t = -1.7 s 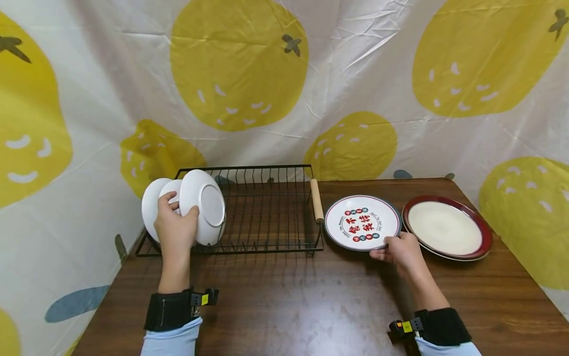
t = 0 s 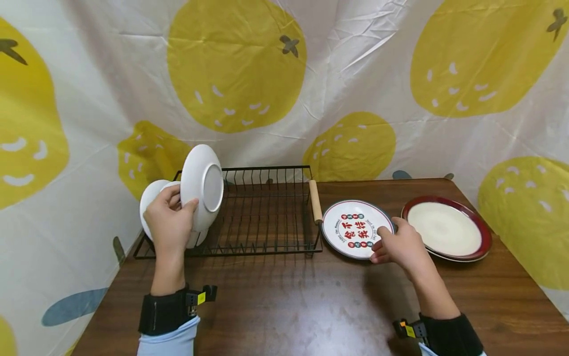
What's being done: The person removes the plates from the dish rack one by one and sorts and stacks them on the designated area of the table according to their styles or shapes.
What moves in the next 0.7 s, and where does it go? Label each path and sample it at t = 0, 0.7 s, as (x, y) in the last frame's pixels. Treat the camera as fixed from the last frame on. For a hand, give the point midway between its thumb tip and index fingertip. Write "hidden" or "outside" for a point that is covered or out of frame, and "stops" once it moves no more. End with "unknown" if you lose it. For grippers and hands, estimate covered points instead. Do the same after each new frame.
white plate with red characters: (202, 188) (251, 162)
left hand: (196, 191) (235, 195)
right hand: (375, 219) (359, 210)

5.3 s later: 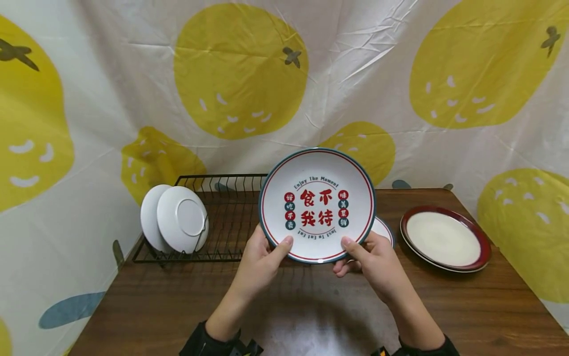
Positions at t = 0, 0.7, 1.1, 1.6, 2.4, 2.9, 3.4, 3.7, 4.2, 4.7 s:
white plate with red characters: (317, 206) (317, 205) (316, 204) (318, 201) (367, 214) (360, 235) stops
white plate with teal lettered rim: (182, 220) (182, 220) (182, 220) (182, 220) (182, 220) (184, 216) (188, 217) (188, 217) (187, 211) (178, 179)
left hand: (284, 219) (284, 220) (283, 218) (286, 217) (203, 209) (175, 215) (184, 224) (185, 224) (182, 219) (177, 204)
right hand: (331, 233) (331, 234) (330, 232) (333, 227) (372, 232) (364, 248) (371, 257) (370, 257) (370, 257) (367, 253)

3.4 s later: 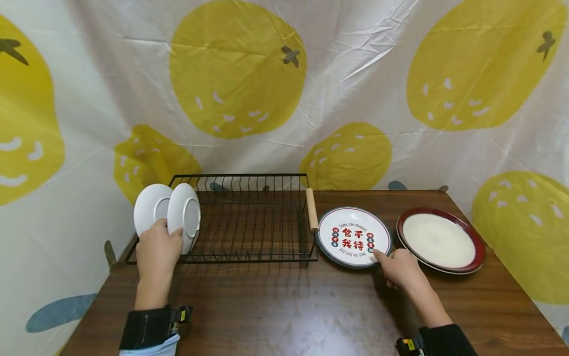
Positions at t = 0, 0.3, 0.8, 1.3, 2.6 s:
white plate with teal lettered rim: (183, 218) (183, 218) (182, 212) (173, 180) (263, 186)
left hand: (179, 224) (180, 225) (177, 219) (172, 205) (235, 208)
right hand: (368, 259) (366, 258) (366, 258) (364, 255) (337, 231)

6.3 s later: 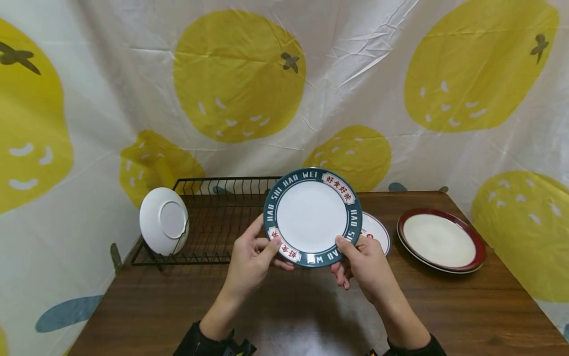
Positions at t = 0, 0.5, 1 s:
white plate with teal lettered rim: (313, 217) (314, 218) (328, 209)
right hand: (324, 239) (326, 239) (337, 231)

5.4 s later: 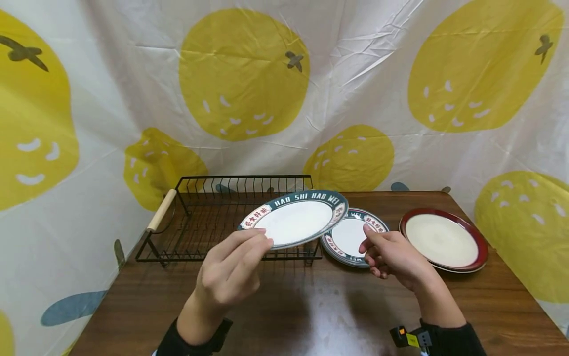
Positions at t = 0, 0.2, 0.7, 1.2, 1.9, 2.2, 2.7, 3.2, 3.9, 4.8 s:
white plate with teal lettered rim: (293, 220) (306, 231) (320, 232) (326, 217) (318, 221) (317, 226) (315, 230) (313, 231) stops
left hand: (258, 237) (282, 248) (297, 256) (280, 223) (277, 220) (273, 219) (272, 217) stops
right hand: (352, 235) (350, 228) (344, 227) (349, 220) (338, 227) (342, 222) (340, 229) (337, 234) stops

